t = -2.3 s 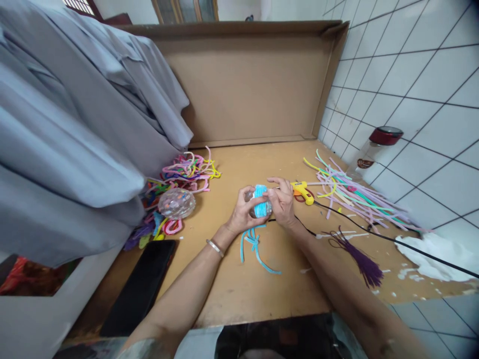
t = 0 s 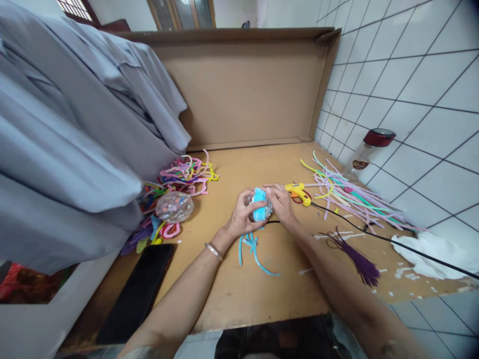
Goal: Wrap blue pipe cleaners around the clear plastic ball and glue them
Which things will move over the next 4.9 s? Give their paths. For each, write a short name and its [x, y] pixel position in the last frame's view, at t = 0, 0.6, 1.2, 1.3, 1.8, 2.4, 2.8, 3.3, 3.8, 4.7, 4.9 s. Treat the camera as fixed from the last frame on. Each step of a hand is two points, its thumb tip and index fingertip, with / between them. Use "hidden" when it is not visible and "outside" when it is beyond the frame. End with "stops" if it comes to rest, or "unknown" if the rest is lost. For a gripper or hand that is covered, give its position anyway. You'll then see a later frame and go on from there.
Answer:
clear plastic ball wrapped with blue pipe cleaners: [260, 204] [257, 204] [258, 203] [259, 205] [254, 199] [249, 195] [247, 194] [249, 194] stops
left hand: [265, 221]/[265, 206] [265, 222]/[263, 201] [266, 215]/[254, 192] [267, 217]/[255, 193] [261, 208]/[246, 188] [247, 197]/[238, 183] [242, 196]/[238, 180] [244, 197]/[241, 181] stops
right hand: [266, 189]/[258, 192] [262, 192]/[255, 190] [272, 186]/[258, 190] [272, 186]/[260, 190] [267, 189]/[262, 178] [256, 196]/[265, 176] [258, 193]/[263, 176] [255, 197]/[267, 175] stops

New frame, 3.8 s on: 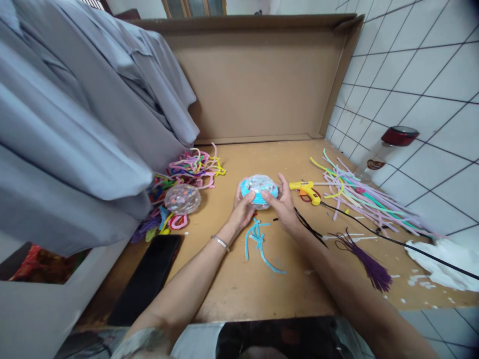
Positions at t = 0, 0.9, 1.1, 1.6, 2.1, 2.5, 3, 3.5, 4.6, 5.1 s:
left hand: [254, 192]/[250, 178] [251, 191]/[254, 179] [251, 192]/[252, 178] [256, 194]/[251, 176] [253, 193]/[250, 175] [255, 193]/[251, 175] [258, 196]/[248, 173] [262, 197]/[252, 177] [254, 193]/[261, 179] [257, 195]/[259, 177]

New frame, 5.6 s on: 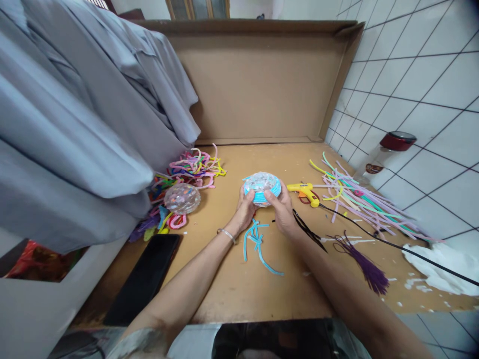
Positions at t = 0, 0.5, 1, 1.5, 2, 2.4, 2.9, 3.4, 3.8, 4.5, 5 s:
left hand: [254, 191]/[257, 179] [261, 197]/[257, 180] [257, 195]/[258, 180] [258, 196]/[258, 178] [259, 196]/[260, 178] [255, 194]/[262, 180] [253, 193]/[262, 180] [255, 197]/[264, 181] [253, 197]/[263, 181] [255, 193]/[264, 182] [261, 199]/[263, 180]
right hand: [265, 191]/[272, 175] [264, 193]/[275, 181] [263, 193]/[273, 183] [271, 187]/[274, 181] [272, 187]/[274, 182] [265, 193]/[274, 182] [264, 192]/[273, 179] [274, 186]/[271, 180] [276, 185]/[269, 179] [274, 188]/[275, 173] [264, 195]/[277, 174]

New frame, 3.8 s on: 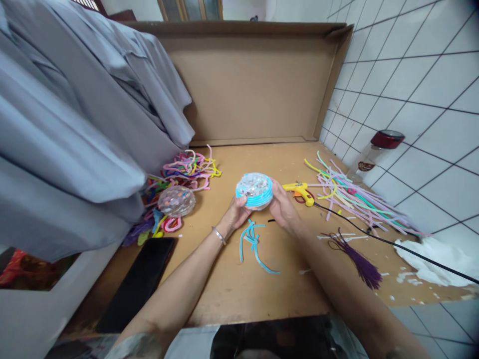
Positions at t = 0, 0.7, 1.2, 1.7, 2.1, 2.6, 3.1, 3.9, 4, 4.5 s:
clear plastic ball wrapped with blue pipe cleaners: [254, 190] [260, 189] [256, 189] [259, 192] [255, 189] [258, 193] [260, 195] [262, 196] [261, 194] [253, 188]
left hand: [247, 197]/[257, 181] [250, 193]/[258, 182] [255, 200]/[258, 180] [258, 204]/[262, 181] [254, 199]/[258, 179] [259, 207]/[259, 179] [260, 211]/[258, 180] [261, 212]/[259, 180] [261, 210]/[259, 180] [251, 199]/[255, 179]
right hand: [270, 184]/[263, 179] [267, 188]/[269, 173] [258, 195]/[272, 173] [271, 183]/[278, 176] [259, 194]/[273, 172] [270, 186]/[277, 174] [273, 184]/[277, 175] [275, 181]/[275, 178] [276, 179]/[274, 178] [258, 193]/[265, 179]

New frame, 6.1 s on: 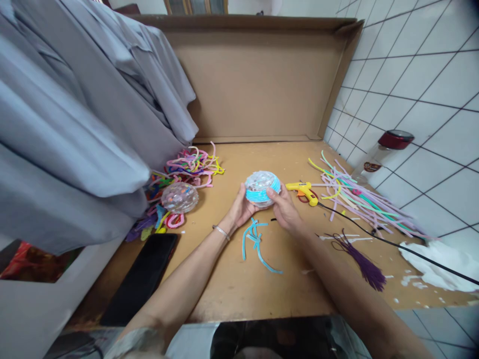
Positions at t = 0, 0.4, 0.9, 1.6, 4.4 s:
right hand: [266, 189]/[270, 175] [262, 191]/[273, 175] [256, 197]/[273, 174] [269, 184]/[273, 176] [261, 193]/[276, 177]

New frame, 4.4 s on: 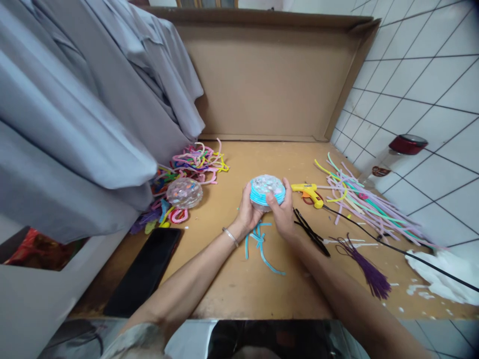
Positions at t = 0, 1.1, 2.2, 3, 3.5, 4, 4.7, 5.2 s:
left hand: [250, 180]/[266, 182] [248, 180]/[269, 180] [248, 182]/[267, 179] [252, 181]/[272, 183] [253, 181]/[273, 182] [263, 186]/[268, 179] [267, 191]/[268, 181] [268, 193]/[267, 181]

